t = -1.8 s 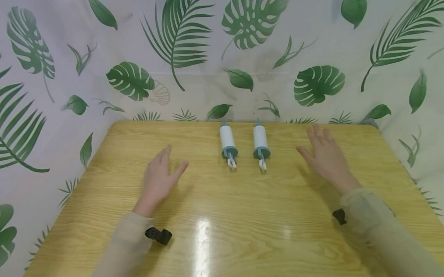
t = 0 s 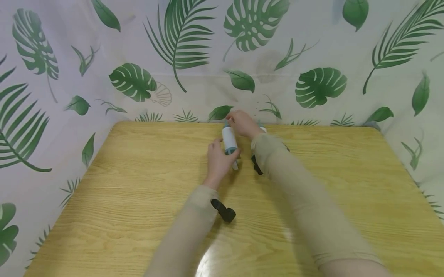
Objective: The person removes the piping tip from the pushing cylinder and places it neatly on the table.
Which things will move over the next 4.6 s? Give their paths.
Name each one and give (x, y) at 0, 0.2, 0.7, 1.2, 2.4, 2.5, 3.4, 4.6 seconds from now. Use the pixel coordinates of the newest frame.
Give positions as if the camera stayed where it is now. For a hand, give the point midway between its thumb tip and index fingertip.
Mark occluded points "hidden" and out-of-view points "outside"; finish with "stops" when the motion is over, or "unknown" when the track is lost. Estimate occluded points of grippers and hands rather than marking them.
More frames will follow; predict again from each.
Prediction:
white and teal piping cylinder: (230, 140) (229, 141) (228, 140) (227, 138) (233, 161) (234, 164) (240, 177) (239, 177)
teal screw ring: hidden hidden hidden (229, 121) (255, 154) (257, 158) (264, 177) (264, 179)
left hand: (237, 143) (239, 143) (237, 143) (234, 143) (230, 163) (231, 166) (234, 175) (233, 176)
right hand: (234, 123) (232, 122) (231, 126) (237, 122) (258, 154) (260, 158) (267, 175) (266, 178)

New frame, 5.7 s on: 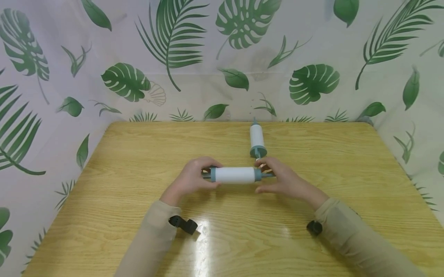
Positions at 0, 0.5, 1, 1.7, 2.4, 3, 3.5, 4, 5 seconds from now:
white and teal piping cylinder: (233, 175) (232, 176) (233, 176) (232, 176) (232, 176) (233, 176) (233, 177) (238, 184) (229, 184)

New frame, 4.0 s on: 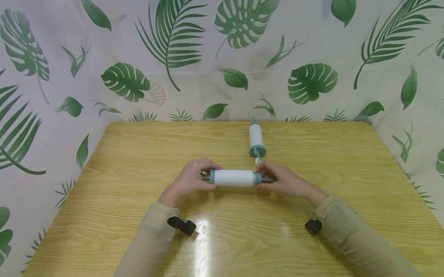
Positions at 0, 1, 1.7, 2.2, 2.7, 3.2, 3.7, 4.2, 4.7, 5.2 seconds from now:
white and teal piping cylinder: (232, 178) (225, 179) (222, 177) (222, 175) (218, 164) stops
teal screw ring: (258, 178) (260, 179) (260, 180) (259, 180) (253, 180) (248, 180) (246, 175) (243, 174) (245, 174) (247, 173)
teal piping tip: (268, 180) (269, 181) (269, 181) (268, 182) (263, 181) (256, 181) (256, 178) (254, 175) (251, 174) (239, 172)
left hand: (228, 175) (223, 176) (220, 175) (224, 171) (238, 173) (252, 177) (249, 173) stops

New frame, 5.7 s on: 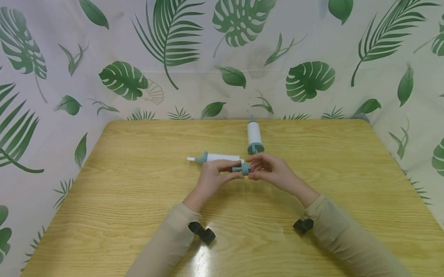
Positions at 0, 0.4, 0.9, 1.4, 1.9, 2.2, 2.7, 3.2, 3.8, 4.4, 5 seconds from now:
teal screw ring: (245, 169) (249, 169) (255, 168) (268, 165) (273, 170) (273, 173) stops
teal piping tip: (237, 169) (239, 170) (244, 171) (248, 169) (256, 173) stops
left hand: (247, 167) (247, 167) (247, 168) (249, 166) (254, 169) (255, 169) (256, 169) (255, 168) (254, 159) (261, 148) (259, 150)
right hand: (253, 166) (253, 168) (259, 167) (270, 164) (276, 168) (276, 169) (275, 171) (274, 171) (273, 156) (261, 132) (258, 136)

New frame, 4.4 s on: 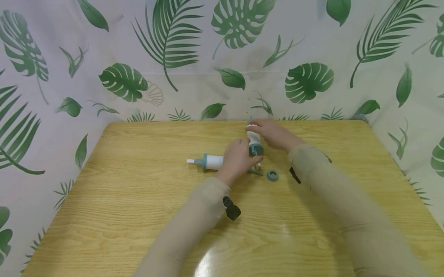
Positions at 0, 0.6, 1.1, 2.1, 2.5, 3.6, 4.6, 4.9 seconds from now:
white and teal piping cylinder: (255, 140) (254, 144) (252, 136) (244, 132) (245, 131) (241, 132) (239, 135) (239, 136)
left hand: (260, 149) (259, 151) (255, 142) (243, 133) (238, 134) (236, 136) stops

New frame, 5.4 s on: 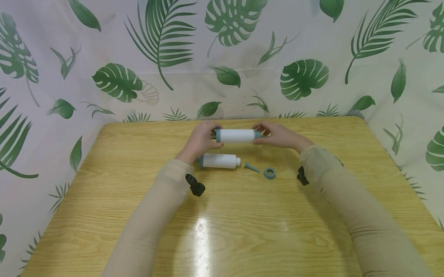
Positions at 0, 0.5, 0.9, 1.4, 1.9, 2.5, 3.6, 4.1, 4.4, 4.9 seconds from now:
white and teal piping cylinder: (236, 135) (235, 137) (235, 137) (235, 137) (227, 138) (222, 139) (221, 138) (219, 134) stops
teal screw ring with piping tip: (258, 135) (256, 136) (257, 137) (259, 139) (261, 139) (259, 142) (256, 145) (247, 148) (244, 151) (243, 153)
left hand: (230, 138) (230, 138) (230, 139) (229, 139) (224, 139) (218, 139) (219, 136) (244, 147) (247, 151) (247, 152)
right hand: (257, 135) (259, 138) (258, 136) (261, 140) (264, 140) (262, 143) (259, 147) (252, 149) (249, 152) (249, 153)

